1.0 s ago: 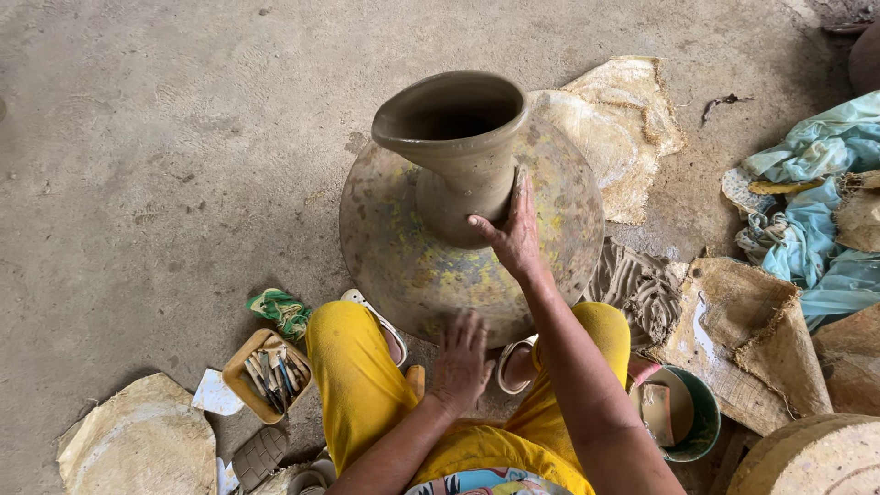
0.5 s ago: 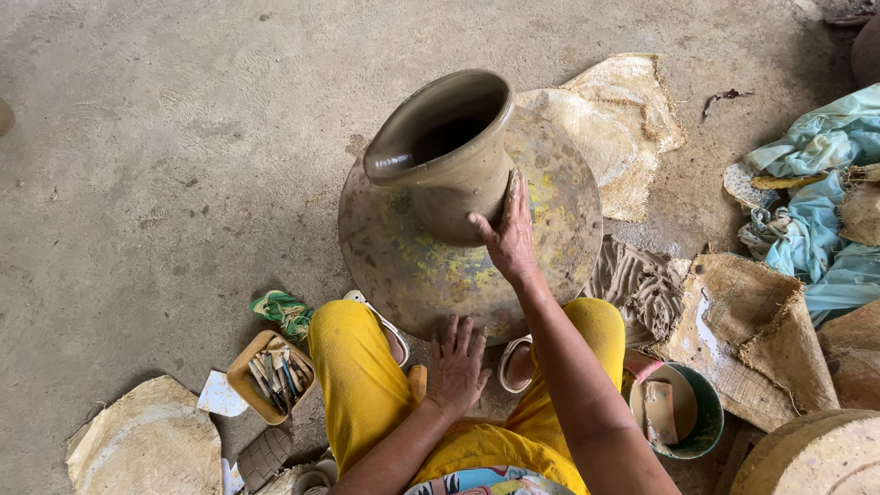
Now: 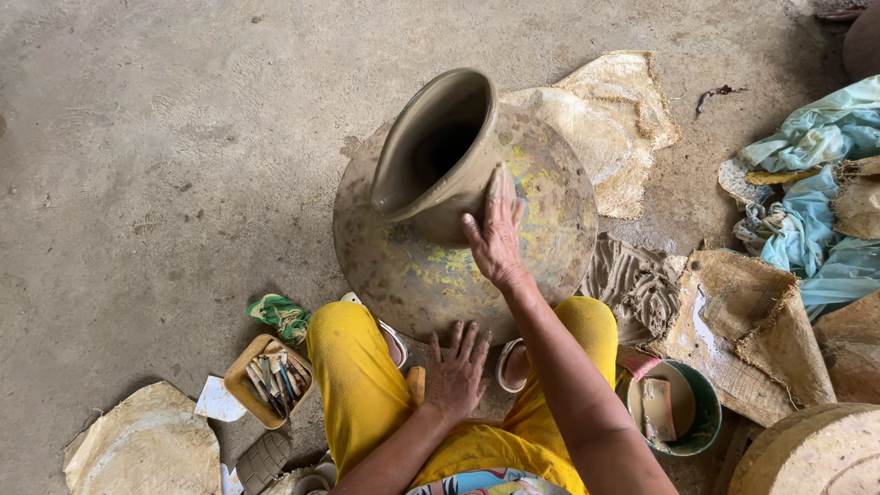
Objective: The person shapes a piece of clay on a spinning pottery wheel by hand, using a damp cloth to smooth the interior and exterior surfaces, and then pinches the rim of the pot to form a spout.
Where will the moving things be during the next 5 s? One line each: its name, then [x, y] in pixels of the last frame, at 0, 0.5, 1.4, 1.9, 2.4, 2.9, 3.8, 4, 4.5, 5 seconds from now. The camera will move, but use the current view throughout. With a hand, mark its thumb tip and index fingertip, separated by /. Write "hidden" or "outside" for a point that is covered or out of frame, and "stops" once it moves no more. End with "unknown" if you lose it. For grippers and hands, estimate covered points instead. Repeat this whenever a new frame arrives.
left hand: [484, 384]/[485, 331] [491, 411]/[493, 372] [367, 199]/[381, 175] [365, 114]/[422, 77] [369, 124]/[419, 78] [375, 122]/[427, 79] [384, 127]/[431, 81] [387, 127]/[433, 83] [362, 122]/[396, 63] [387, 210]/[399, 166]
right hand: [459, 215]/[496, 167] [515, 195]/[516, 200] [549, 132]/[514, 87] [521, 114]/[486, 83] [507, 129]/[490, 89] [496, 130]/[482, 90] [491, 134]/[479, 94] [491, 133]/[479, 93] [521, 138]/[499, 95] [517, 200]/[511, 137]

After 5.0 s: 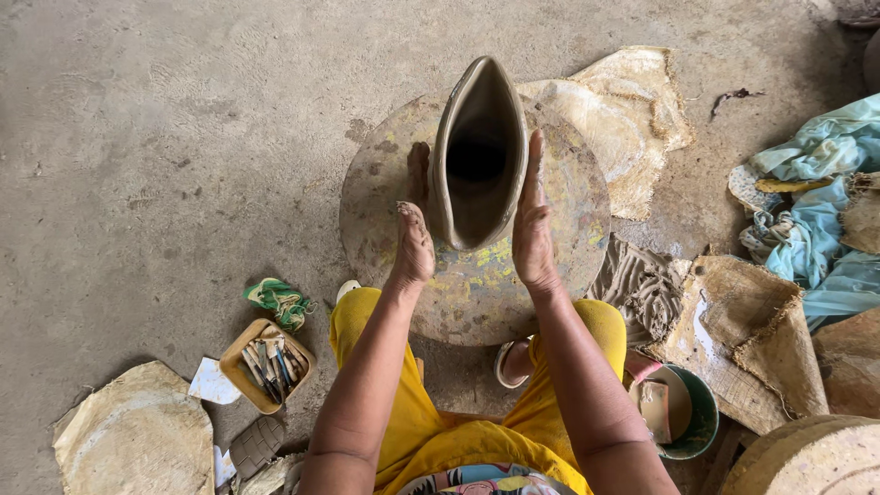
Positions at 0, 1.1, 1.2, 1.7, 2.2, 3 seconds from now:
left hand: [403, 209]/[415, 161] [415, 267]/[417, 201] [431, 273]/[431, 212] [443, 285]/[455, 225] [440, 276]/[415, 212] [446, 273]/[412, 213]
right hand: [546, 209]/[540, 140] [479, 238]/[502, 184] [466, 247]/[472, 197] [463, 254]/[454, 209] [520, 253]/[553, 184] [494, 218]/[504, 177]

